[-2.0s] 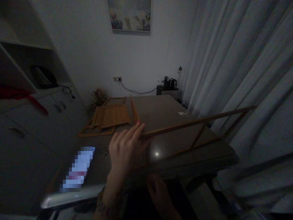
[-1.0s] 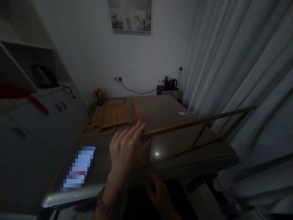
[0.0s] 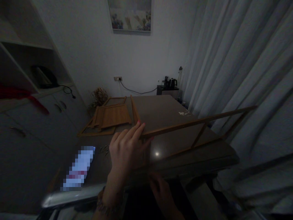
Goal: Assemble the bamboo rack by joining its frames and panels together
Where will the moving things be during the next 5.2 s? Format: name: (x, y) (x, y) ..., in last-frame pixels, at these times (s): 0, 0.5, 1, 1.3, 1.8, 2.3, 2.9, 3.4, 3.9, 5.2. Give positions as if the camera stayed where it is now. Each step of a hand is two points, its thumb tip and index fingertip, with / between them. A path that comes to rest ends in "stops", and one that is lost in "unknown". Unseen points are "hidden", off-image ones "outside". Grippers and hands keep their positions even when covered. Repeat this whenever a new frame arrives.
small metal hex key: (149, 175) (147, 177) (148, 176) (146, 176) (145, 175) (148, 176) (149, 178) (149, 176) (146, 181) (147, 178)
right hand: (151, 180)/(148, 175) (150, 180)/(146, 178) (151, 178)/(147, 178) (149, 180)/(141, 175) (148, 184)/(142, 173) (153, 183)/(147, 177) (153, 183)/(150, 181) (151, 180)/(149, 175) (145, 184)/(140, 183) (153, 178)/(147, 181)

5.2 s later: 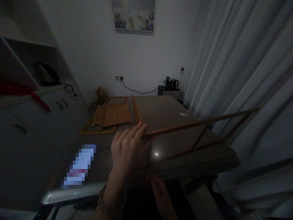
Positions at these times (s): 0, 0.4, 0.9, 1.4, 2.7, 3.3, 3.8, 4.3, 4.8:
right hand: (153, 178)/(147, 181) (148, 183)/(144, 179) (151, 179)/(149, 188) (151, 180)/(149, 173) (147, 180)/(142, 175) (147, 182)/(143, 175) (150, 179)/(147, 174) (149, 179)/(149, 182) (150, 179)/(148, 170)

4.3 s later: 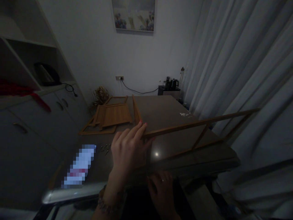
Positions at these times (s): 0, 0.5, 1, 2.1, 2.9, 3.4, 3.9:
right hand: (149, 179)/(148, 182) (150, 179)/(148, 170) (145, 186)/(140, 176) (152, 175)/(147, 171) (148, 179)/(144, 177) (147, 183)/(142, 176) (149, 183)/(141, 175)

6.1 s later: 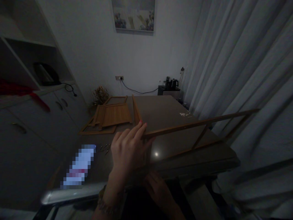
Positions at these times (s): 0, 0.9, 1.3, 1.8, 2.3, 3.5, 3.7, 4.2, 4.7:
right hand: (145, 182)/(143, 184) (149, 181)/(145, 173) (150, 182)/(149, 182) (151, 180)/(150, 171) (145, 184)/(140, 179) (149, 181)/(145, 175) (149, 181)/(144, 177) (148, 182)/(143, 178) (149, 177)/(144, 174)

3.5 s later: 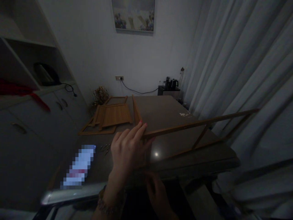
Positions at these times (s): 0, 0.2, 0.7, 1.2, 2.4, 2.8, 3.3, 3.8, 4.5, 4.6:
right hand: (149, 181)/(145, 175) (149, 181)/(144, 177) (148, 182)/(143, 178) (149, 177)/(144, 174) (148, 182)/(143, 176) (149, 179)/(144, 177) (147, 180)/(144, 181) (146, 179)/(146, 174) (146, 176)/(144, 177) (145, 177)/(145, 174)

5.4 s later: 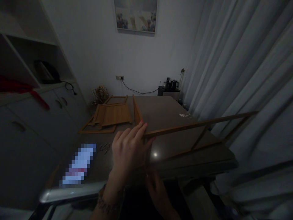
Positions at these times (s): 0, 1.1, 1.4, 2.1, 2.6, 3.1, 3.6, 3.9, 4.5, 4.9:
right hand: (148, 177)/(146, 172) (145, 178)/(144, 176) (151, 175)/(146, 183) (147, 181)/(146, 175) (149, 176)/(147, 175) (148, 178)/(146, 174) (145, 180)/(145, 182) (147, 181)/(144, 183) (145, 182)/(144, 174) (146, 182)/(142, 176)

